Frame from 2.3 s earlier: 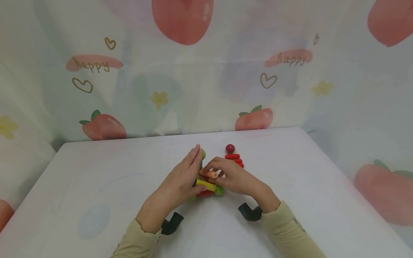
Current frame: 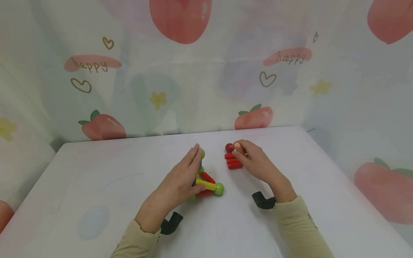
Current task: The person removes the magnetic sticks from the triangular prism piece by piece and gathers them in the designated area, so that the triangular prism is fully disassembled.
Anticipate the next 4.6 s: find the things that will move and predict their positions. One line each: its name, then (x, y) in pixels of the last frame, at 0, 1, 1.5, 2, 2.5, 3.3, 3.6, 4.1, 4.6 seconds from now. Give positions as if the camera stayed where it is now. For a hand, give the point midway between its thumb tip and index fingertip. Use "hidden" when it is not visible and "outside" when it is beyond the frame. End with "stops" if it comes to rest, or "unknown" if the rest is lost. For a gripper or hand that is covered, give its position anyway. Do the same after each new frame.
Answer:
long peach magnetic stick: (237, 147) (245, 148) (249, 151) (249, 152) (250, 152) (254, 152) stops
right hand: (240, 151) (250, 149) (255, 153) (255, 154) (254, 151) (229, 155) (218, 176) (210, 187) (210, 188)

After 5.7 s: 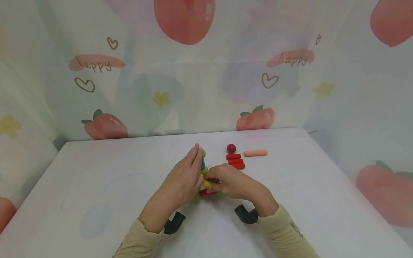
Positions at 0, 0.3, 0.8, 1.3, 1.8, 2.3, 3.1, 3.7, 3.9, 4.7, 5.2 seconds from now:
long yellow magnetic stick: (207, 184) (208, 184) (210, 184) (223, 171) (227, 165) (237, 159) (249, 155) (252, 154) (252, 156) (253, 157) (258, 158)
right hand: (211, 188) (211, 189) (214, 191) (228, 180) (236, 171) (243, 163) (256, 158) (261, 157) (262, 158) (260, 158) (250, 160)

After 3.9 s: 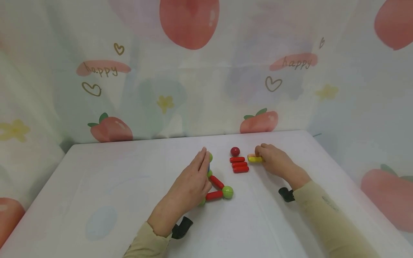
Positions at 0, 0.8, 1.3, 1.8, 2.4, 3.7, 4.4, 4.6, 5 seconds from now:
long yellow magnetic stick: (256, 159) (257, 160) (265, 162) stops
dark blue magnetic ball: hidden hidden hidden (201, 188) (198, 192) (223, 171) stops
short red magnetic stick: hidden hidden hidden (200, 197) (200, 202) (221, 183) hidden hidden hidden
short red magnetic stick: hidden hidden hidden hidden (199, 175) (208, 174) stops
magnetic stick-and-ball prism frame: (213, 186) (213, 187) (213, 186) (210, 187) (202, 188) (208, 182) stops
left hand: (216, 165) (216, 165) (216, 165) (214, 161) (207, 163) (210, 181) (216, 177) stops
right hand: (265, 161) (264, 161) (254, 162) (228, 182) (207, 197) (225, 176) stops

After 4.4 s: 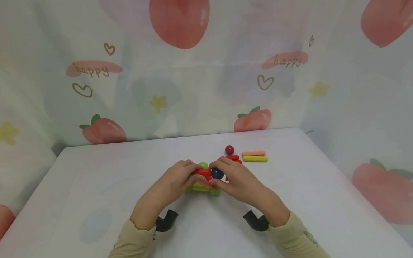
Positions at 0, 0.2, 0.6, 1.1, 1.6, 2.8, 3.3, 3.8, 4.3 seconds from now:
dark blue magnetic ball: (217, 173) (217, 172) (216, 171) (217, 170) (227, 161) (240, 147) (238, 143) stops
right hand: (217, 176) (217, 175) (217, 174) (218, 172) (227, 163) (244, 149) (243, 145) stops

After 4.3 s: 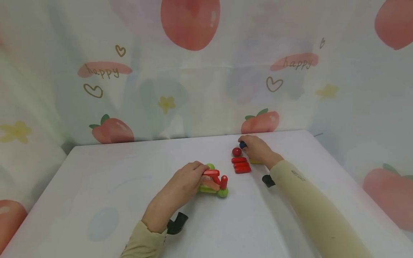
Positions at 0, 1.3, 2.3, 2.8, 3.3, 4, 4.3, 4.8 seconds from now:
short red magnetic stick: (223, 182) (223, 182) (224, 182) (226, 182) (227, 180) (231, 176) (232, 173) (241, 169)
right hand: (248, 146) (246, 150) (229, 185) (230, 186) (229, 185) (234, 178) (236, 176) (243, 170)

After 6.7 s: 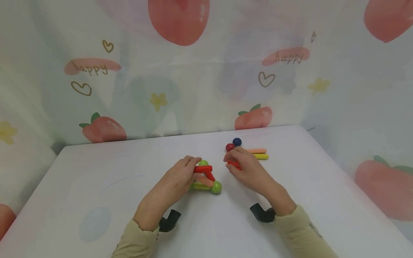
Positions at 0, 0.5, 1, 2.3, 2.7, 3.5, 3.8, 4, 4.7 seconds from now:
short red magnetic stick: (203, 169) (202, 169) (203, 170) (212, 161) (222, 159) (236, 164) (236, 166) (237, 171) (237, 174)
right hand: (232, 165) (211, 171) (209, 172) (217, 164) (227, 160) (240, 164) (241, 169) (243, 172) (245, 175)

